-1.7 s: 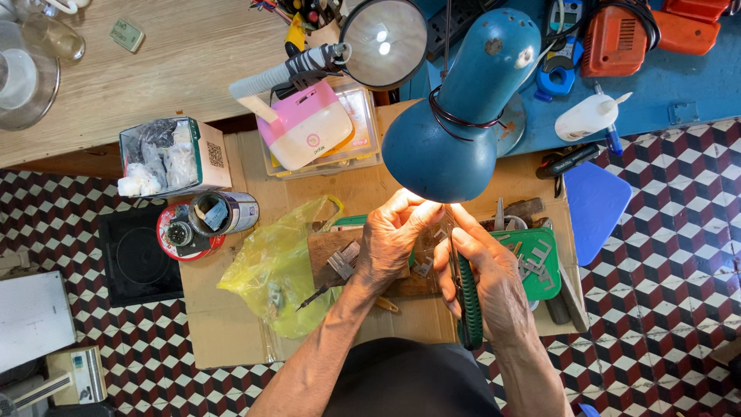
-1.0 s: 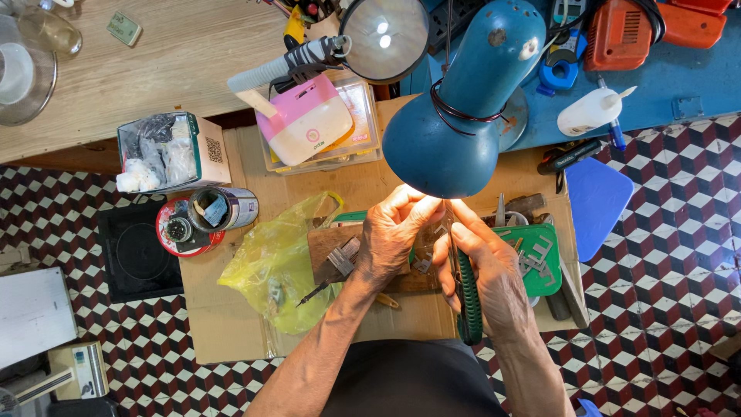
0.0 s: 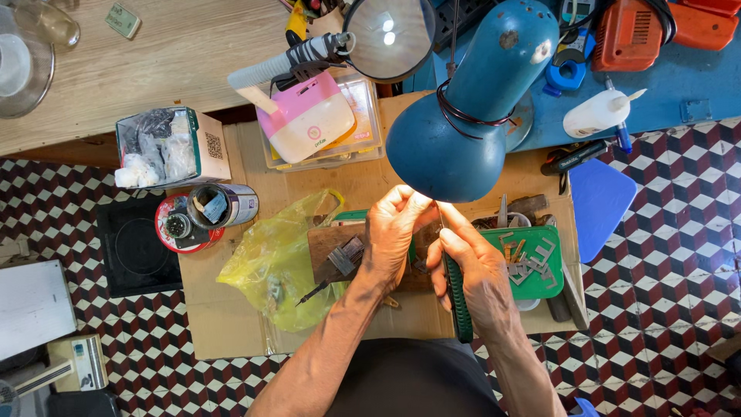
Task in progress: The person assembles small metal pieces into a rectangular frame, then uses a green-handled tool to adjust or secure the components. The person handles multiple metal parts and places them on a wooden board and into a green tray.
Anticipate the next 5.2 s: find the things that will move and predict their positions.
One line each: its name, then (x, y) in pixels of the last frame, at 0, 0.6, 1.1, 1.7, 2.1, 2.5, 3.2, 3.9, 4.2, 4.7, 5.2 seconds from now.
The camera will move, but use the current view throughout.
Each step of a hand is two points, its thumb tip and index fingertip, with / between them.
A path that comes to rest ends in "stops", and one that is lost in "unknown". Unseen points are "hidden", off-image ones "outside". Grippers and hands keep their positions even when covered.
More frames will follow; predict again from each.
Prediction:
left hand: (425, 190)/(430, 192) (414, 182)/(419, 177) (417, 181)/(431, 169) (418, 181)/(433, 170) (419, 185)/(436, 173) stops
right hand: (448, 234)/(437, 202) (449, 234)/(435, 201) (449, 235)/(436, 200) (449, 236)/(438, 200) (454, 242)/(443, 205) stops

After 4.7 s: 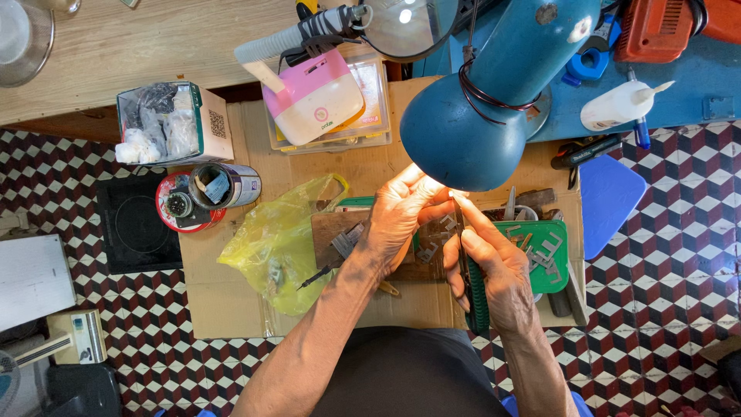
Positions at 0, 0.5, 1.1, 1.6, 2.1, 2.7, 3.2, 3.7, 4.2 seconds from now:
left hand: (440, 174)/(453, 166) (438, 175)/(452, 165) (436, 175)/(452, 164) (438, 174)/(452, 164) (438, 175)/(453, 164) (439, 175)/(452, 164) (442, 177)/(451, 163) (435, 181)/(448, 183) (438, 187)/(448, 179)

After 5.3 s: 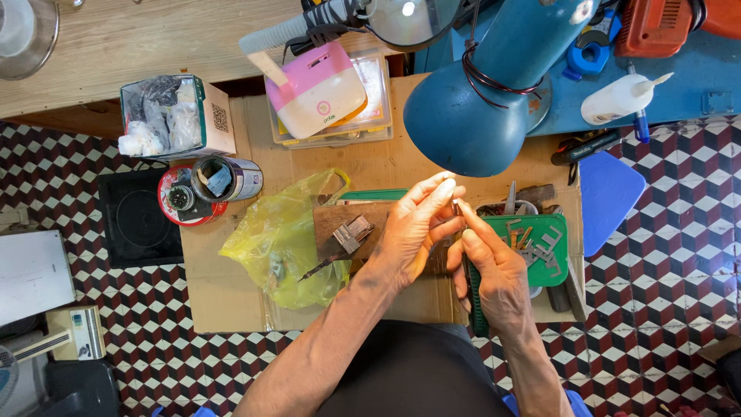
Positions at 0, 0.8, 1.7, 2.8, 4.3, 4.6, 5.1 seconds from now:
green-handled utility knife: (474, 283) (476, 285) (474, 281) (479, 265) (475, 262) stops
small metal piece: (455, 206) (457, 208) (455, 202) (453, 181) hidden hidden hidden
left hand: (444, 187)/(450, 178) (446, 190)/(454, 179) (445, 190)/(457, 189) (452, 186)/(465, 172) (441, 169)/(457, 164) stops
right hand: (474, 235)/(461, 204) (474, 238)/(463, 209) (479, 229)/(460, 205) (484, 198)/(455, 181) (478, 198)/(453, 173) (479, 196)/(451, 178) (477, 198)/(456, 172)

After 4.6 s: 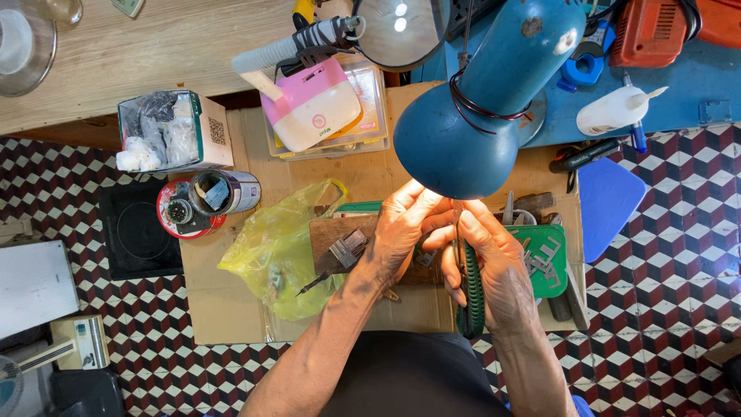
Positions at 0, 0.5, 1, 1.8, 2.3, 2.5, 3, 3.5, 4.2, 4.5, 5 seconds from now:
right hand: (473, 214)/(446, 195) (471, 216)/(451, 188) (472, 223)/(457, 192) (476, 224)/(458, 194) (476, 225)/(457, 195) (475, 226)/(458, 196) (464, 228)/(456, 194) stops

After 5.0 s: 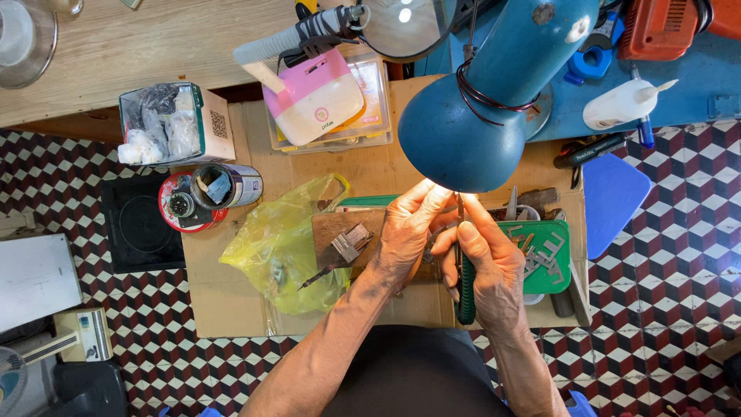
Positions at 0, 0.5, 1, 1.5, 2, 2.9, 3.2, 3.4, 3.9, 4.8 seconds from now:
green-handled utility knife: (465, 268) (465, 267) (445, 284) (429, 286) (435, 289) (455, 296) (458, 303) (457, 301) (466, 287) (473, 272)
small metal piece: hidden hidden hidden hidden hidden (430, 207) (422, 210) (427, 209) (449, 193) hidden
left hand: (443, 186)/(462, 179) (441, 186)/(460, 179) (425, 194)/(447, 189) (413, 211)/(428, 192) (416, 214)/(433, 194) (424, 217)/(433, 196) (415, 219)/(422, 219) (421, 215)/(430, 215) (443, 194)/(454, 192) (449, 185)/(462, 177)
right hand: (468, 228)/(464, 191) (468, 229)/(464, 190) (440, 239)/(440, 202) (427, 249)/(429, 216) (433, 253)/(432, 221) (457, 245)/(439, 217) (461, 248)/(433, 218) (459, 247)/(433, 216) (473, 233)/(455, 200) (483, 217)/(467, 184)

